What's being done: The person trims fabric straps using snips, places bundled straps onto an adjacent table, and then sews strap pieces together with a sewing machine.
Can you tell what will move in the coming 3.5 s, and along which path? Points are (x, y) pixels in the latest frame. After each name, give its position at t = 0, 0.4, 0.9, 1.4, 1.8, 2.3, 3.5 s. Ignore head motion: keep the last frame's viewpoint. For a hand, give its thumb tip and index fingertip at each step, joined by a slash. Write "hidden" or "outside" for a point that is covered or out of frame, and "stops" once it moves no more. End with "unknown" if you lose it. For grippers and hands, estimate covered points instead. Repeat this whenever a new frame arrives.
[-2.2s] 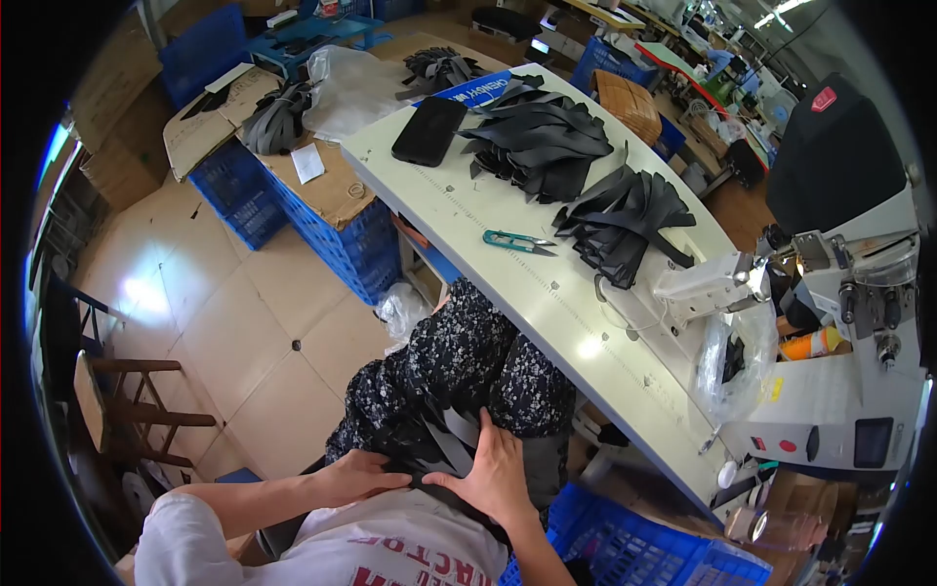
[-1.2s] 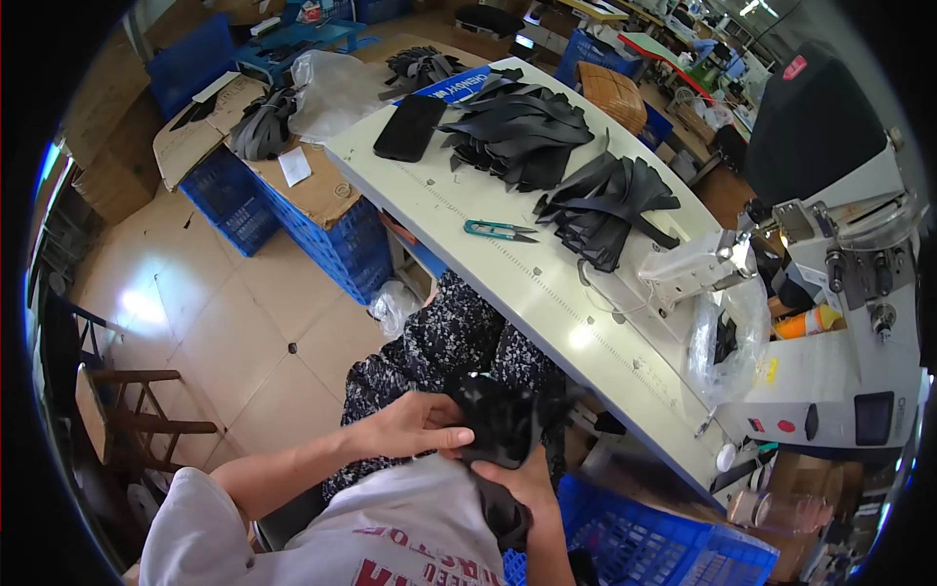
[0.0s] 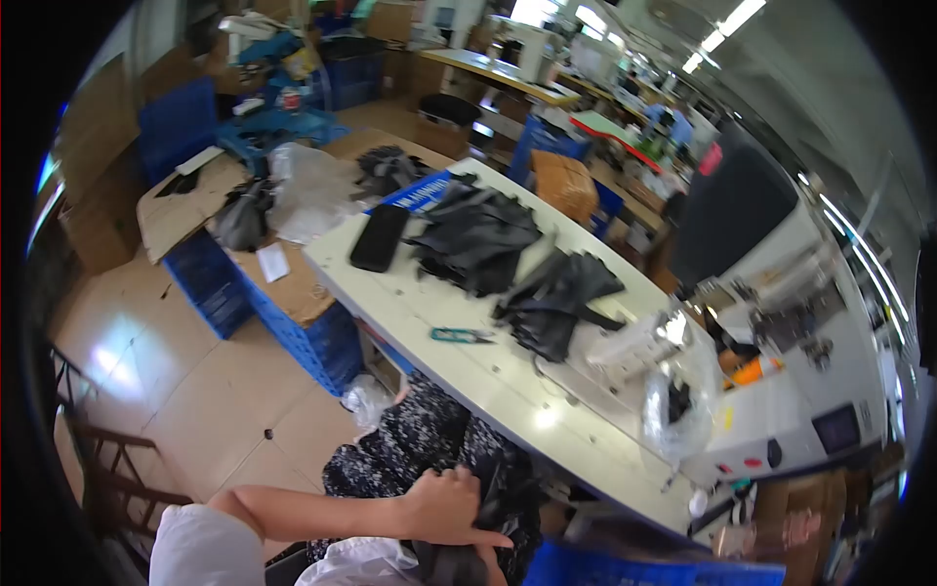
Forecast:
bundle of dark gray fabric straps: (483, 520) (531, 492) (495, 426) (438, 460) (429, 487) (352, 539) (381, 429)
thin rubber band: (318, 291) (318, 291) (330, 330) (360, 406) (419, 440) (445, 533) hidden
left hand: (504, 546)/(455, 493) (356, 355)/(350, 354) (319, 296)/(314, 290) (354, 418)/(364, 396) (444, 486)/(418, 405) (455, 543)/(511, 508) (352, 434)/(400, 417)
right hand: (444, 541)/(453, 504) (461, 544)/(453, 505) (514, 489)/(493, 455) (441, 472)/(422, 436) (401, 504)/(403, 471) (376, 559)/(374, 537) (376, 457)/(402, 394)

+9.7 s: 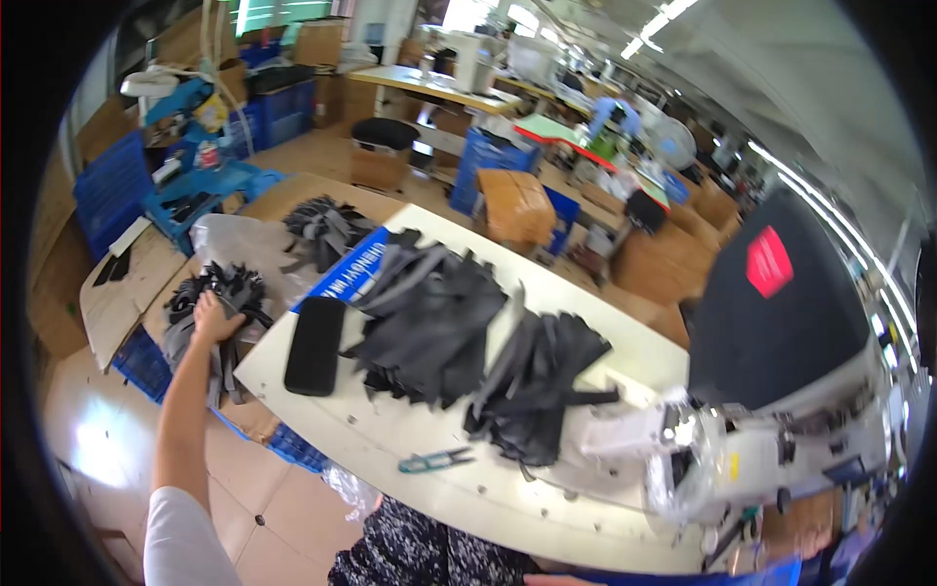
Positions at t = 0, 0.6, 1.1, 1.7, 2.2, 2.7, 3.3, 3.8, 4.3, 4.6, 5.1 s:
dark gray fabric strap: hidden hidden hidden (486, 332) (454, 309) (603, 378) (664, 432) (684, 459) (693, 447) (675, 448) (676, 445)
small black fabric tab: hidden hidden hidden hidden (688, 450) (708, 445) hidden hidden (670, 446) (677, 446) (669, 457)
left hand: (242, 319)/(209, 288) (435, 486)/(440, 477) unknown

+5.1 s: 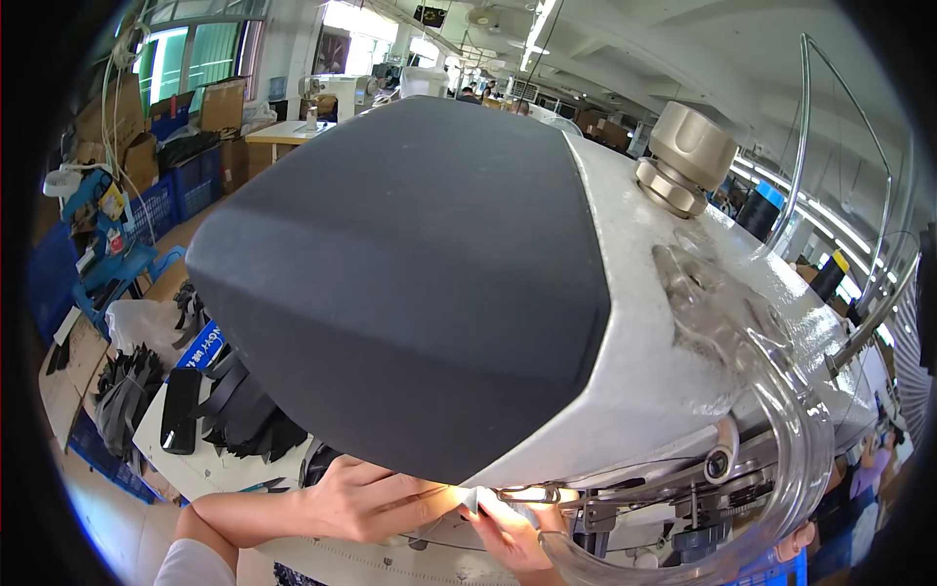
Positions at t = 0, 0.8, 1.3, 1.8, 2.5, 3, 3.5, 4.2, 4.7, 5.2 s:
dark gray fabric strap: (470, 497) (464, 495) (467, 495) (466, 497) (464, 498) (459, 496) (464, 497) hidden hidden (495, 511)
small black fabric tab: (467, 511) (481, 502) (484, 501) (482, 502) (479, 500) (475, 498) hidden hidden hidden hidden
left hand: (425, 501)/(440, 492) (426, 504)/(448, 492) (422, 506)/(450, 487) (421, 508)/(449, 489) (426, 499)/(441, 481) (431, 494)/(443, 477) (431, 499)/(441, 488) (443, 498)/(453, 472) (433, 490)/(445, 471) (428, 483)/(442, 474)
right hand: (473, 505)/(486, 492) (466, 504)/(478, 496) (483, 494)/(491, 486) (471, 506)/(482, 493) (476, 498)/(481, 488) (466, 497)/(468, 479) (470, 498)/(472, 480) (472, 501)/(472, 484) (466, 501)/(469, 484) (481, 496)/(490, 487)

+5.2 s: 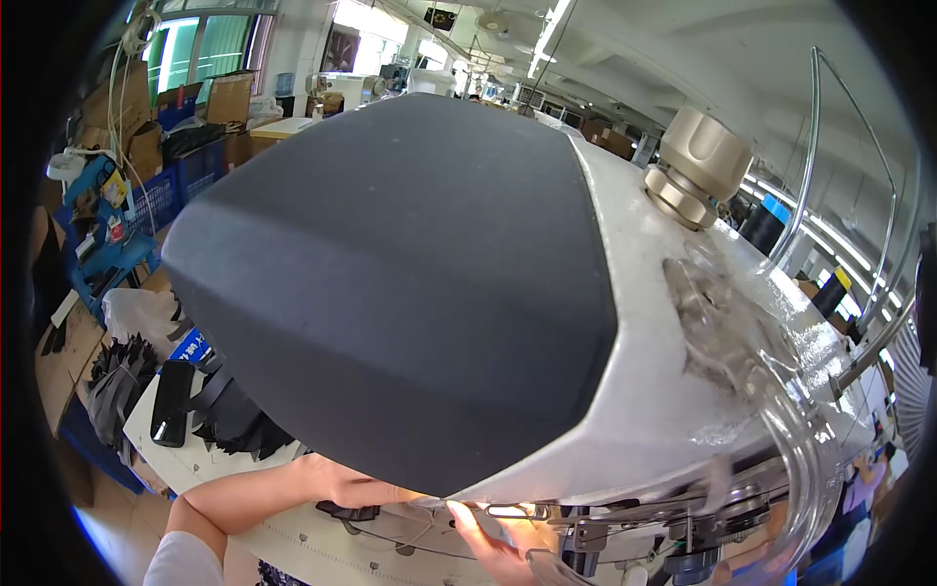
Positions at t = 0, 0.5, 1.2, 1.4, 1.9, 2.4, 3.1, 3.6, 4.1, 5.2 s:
dark gray fabric strap: (483, 520) (470, 512) (441, 507) (428, 501) (386, 468) (350, 435) (340, 428) hidden hidden hidden
dark gray fabric strap: hidden hidden hidden hidden hidden hidden (254, 395) (247, 350) (454, 515) (453, 509)
left hand: (416, 489)/(430, 481) (411, 488)/(429, 485) (416, 473)/(432, 464) (408, 455)/(419, 440) (383, 394)/(386, 373) (334, 470)/(344, 461) (246, 410)/(241, 399) (236, 363)/(240, 366) (423, 506)/(439, 500) (422, 500)/(430, 484)
right hand: (469, 505)/(479, 497) (482, 504)/(485, 495) (460, 512)/(467, 497) (476, 502)/(480, 485) (541, 490)/(553, 480) (552, 492)/(563, 482) (591, 481)/(594, 476) (581, 503)/(594, 488) (476, 511)/(467, 508) (476, 517)/(480, 503)

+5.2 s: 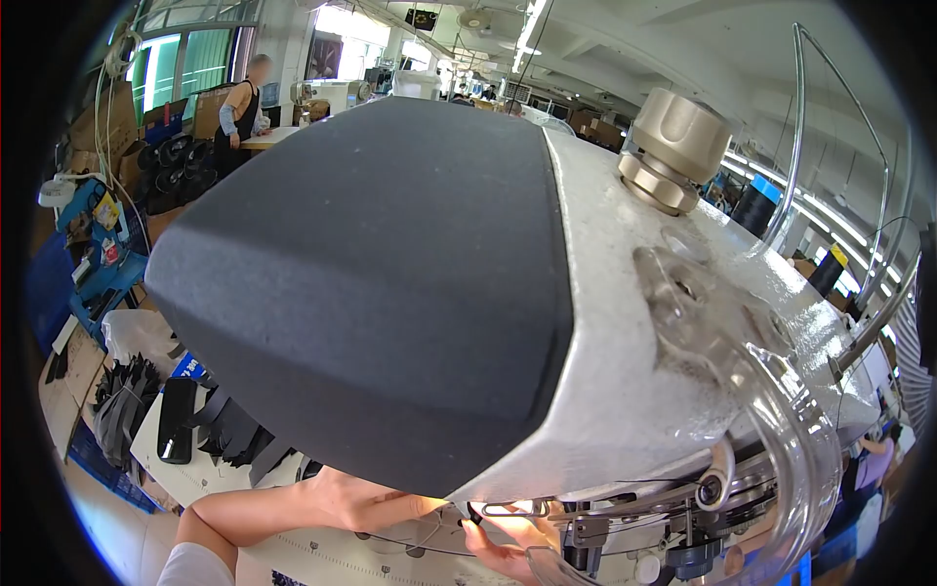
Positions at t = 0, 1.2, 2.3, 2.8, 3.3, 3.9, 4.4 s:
dark gray fabric strap: (458, 508) (457, 506) (456, 506) hidden hidden (509, 525) (479, 511)
left hand: (427, 501)/(434, 485) (422, 502)/(437, 490) (419, 507)/(437, 497) (420, 495)/(434, 488) (424, 488)/(438, 480) (408, 481)/(417, 480) (413, 477)/(423, 475)
right hand: (481, 515)/(485, 502) (495, 500)/(491, 490) (479, 499)/(482, 486) (484, 499)/(488, 486) (483, 505)/(487, 494) (482, 515)/(487, 506) (491, 505)/(488, 496)

